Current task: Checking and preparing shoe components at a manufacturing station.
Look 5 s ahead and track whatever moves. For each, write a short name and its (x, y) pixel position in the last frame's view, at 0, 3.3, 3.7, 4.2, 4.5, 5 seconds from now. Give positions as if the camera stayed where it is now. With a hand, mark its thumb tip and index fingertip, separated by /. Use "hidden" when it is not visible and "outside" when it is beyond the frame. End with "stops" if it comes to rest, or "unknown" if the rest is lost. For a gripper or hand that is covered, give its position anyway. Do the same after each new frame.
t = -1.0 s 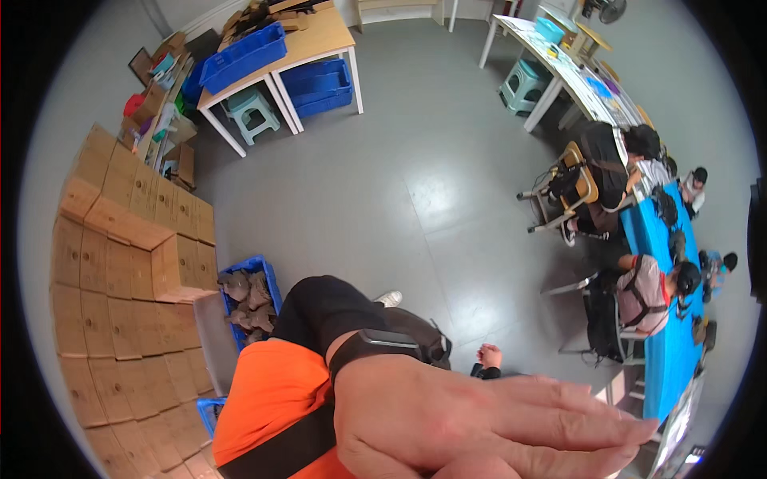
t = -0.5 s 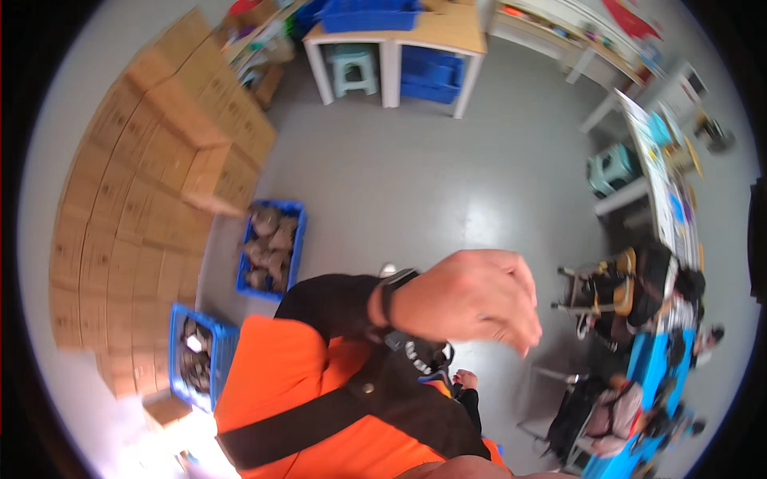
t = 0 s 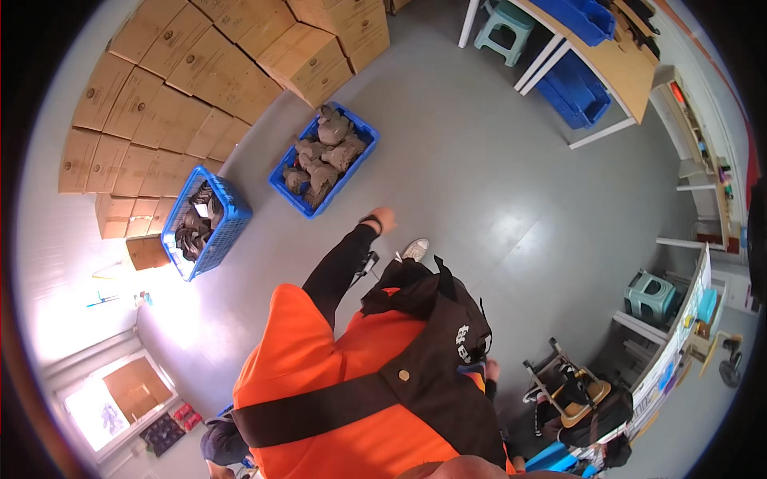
right hand: (484, 358)/(481, 360) (663, 301)/(661, 302) (685, 309)/(683, 310) (706, 327)/(706, 328) (700, 339)/(699, 342) (660, 309)/(657, 308)

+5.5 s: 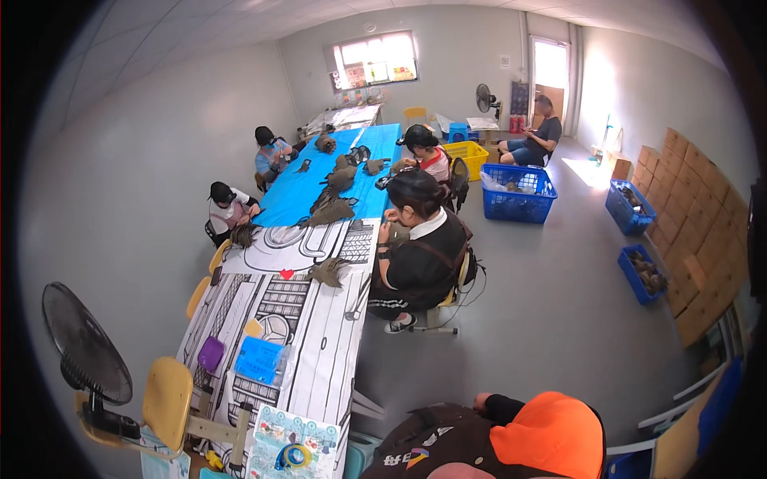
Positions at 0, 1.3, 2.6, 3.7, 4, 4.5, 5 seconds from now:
left hand: (371, 466)/(371, 468) (377, 476)/(377, 478) outside (402, 338)/(401, 336) (333, 307)/(325, 298) (323, 275)/(324, 278) (326, 279)/(325, 282)
right hand: (478, 415)/(474, 410) (464, 408)/(466, 406) (432, 417)/(433, 418) (419, 345)/(422, 344) (474, 340)/(481, 340) (475, 346)/(482, 348) (466, 335)/(474, 336)

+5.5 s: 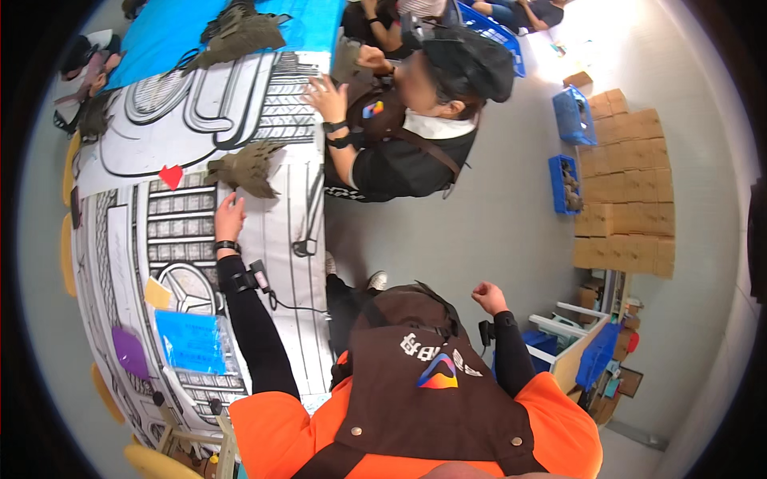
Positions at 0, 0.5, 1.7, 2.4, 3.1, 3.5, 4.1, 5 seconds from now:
stack of olive shoe uppers: (236, 43) (236, 43) (236, 43) (224, 42) (210, 41) (153, 79) (287, 361) (311, 411)
left hand: (245, 199)/(239, 195) (244, 140)/(228, 123) (210, 85)/(200, 94) (221, 48)/(241, 50) (213, 52)/(212, 52) (160, 115)/(152, 110) (283, 372)/(272, 363) (257, 381)/(248, 382)
right hand: (474, 294)/(479, 293) (470, 292)/(474, 290) (482, 290)/(485, 291) (504, 304)/(506, 303) (489, 277)/(490, 277) (484, 268)/(486, 266) (446, 222)/(444, 220) (374, 299)/(375, 298)

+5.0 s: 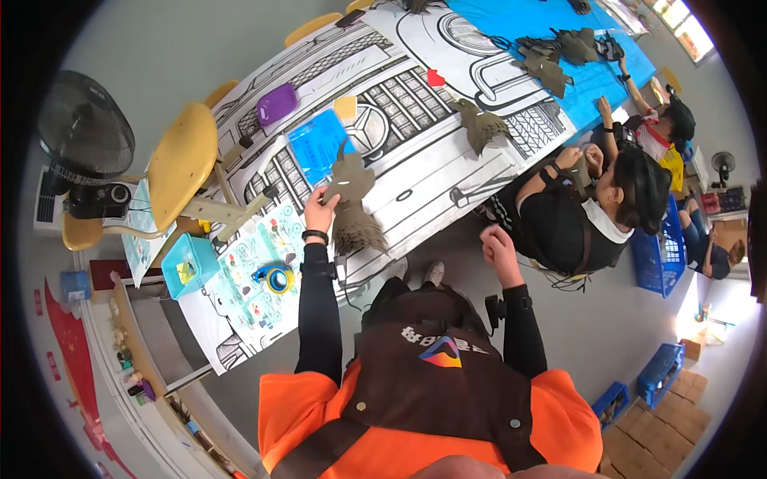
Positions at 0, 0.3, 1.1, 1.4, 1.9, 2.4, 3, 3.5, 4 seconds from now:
olive shoe upper: (351, 177) (399, 183) (367, 241) (370, 245) (355, 271) (366, 281) (371, 296) (371, 301) (366, 288)
small tan rubber eraser: hidden hidden hidden hidden hidden (367, 233) (371, 258) (370, 264) hidden
left hand: (340, 200)/(333, 193) (369, 214)/(368, 190) (347, 244)/(356, 229) (352, 237)/(360, 225) (348, 242)/(354, 235) (360, 253)/(363, 249) (363, 266)/(368, 261) (365, 271)/(370, 266) (355, 258)/(362, 261)
right hand: (484, 238)/(484, 240) (446, 208)/(446, 188) (438, 217)/(427, 197) (381, 220)/(374, 207) (368, 235)/(361, 224) (382, 237)/(378, 229) (392, 263)/(389, 256) (392, 267)/(391, 263) (382, 297)/(382, 293)

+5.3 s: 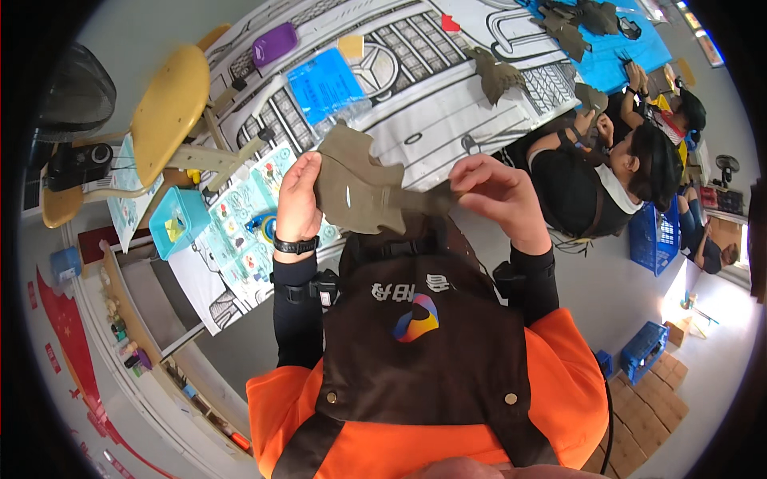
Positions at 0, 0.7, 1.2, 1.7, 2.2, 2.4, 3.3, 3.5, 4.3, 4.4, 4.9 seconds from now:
olive shoe upper: (362, 189) (394, 181) (392, 176) (367, 162) (371, 167) (370, 157) (344, 172) (343, 174) (421, 123) (449, 113) (525, 53)
left hand: (323, 158)/(336, 158) (367, 202)/(367, 161) (357, 181)/(364, 155) (331, 162)/(350, 145) (336, 161)/(359, 146) (348, 165)/(363, 149) (365, 180)/(367, 159) (366, 180)/(368, 159) (395, 134)/(395, 126) (414, 115)/(415, 111) (498, 57)/(504, 62)
right hand: (460, 211)/(459, 201) (438, 194)/(435, 180) (418, 166)/(420, 158) (410, 207)/(413, 201) (408, 217)/(406, 211) (408, 194)/(408, 184) (404, 199)/(407, 192) (401, 199)/(404, 193) (480, 205)/(484, 199) (508, 208)/(512, 203) (561, 221)/(564, 218)

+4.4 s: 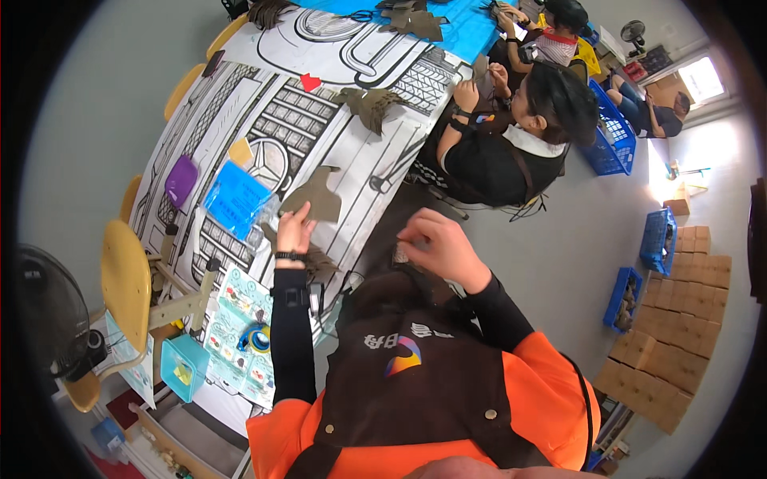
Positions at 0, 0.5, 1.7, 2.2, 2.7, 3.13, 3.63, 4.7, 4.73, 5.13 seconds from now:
olive shoe upper: (313, 198) (369, 78) (316, 121) hidden hidden hidden hidden hidden hidden hidden
olive shoe upper: hidden hidden hidden (264, 254) (256, 265) (277, 299) (284, 319) (285, 316) (284, 316) (290, 318)
left hand: (304, 201)/(304, 195) (358, 91)/(368, 91) (282, 260)/(273, 250) (239, 279)/(244, 253) (216, 285)/(228, 266) (266, 310)/(265, 294) (264, 296)/(272, 297) (262, 283)/(276, 283) (263, 283)/(277, 284) (268, 285)/(281, 289)
right hand: (408, 246)/(409, 239) (479, 215)/(481, 210) (352, 249)/(350, 243) (299, 235)/(297, 236) (290, 273)/(285, 267) (317, 245)/(309, 240) (281, 297)/(273, 292) (299, 310)/(289, 306) (301, 312)/(291, 308) (307, 314)/(298, 311)

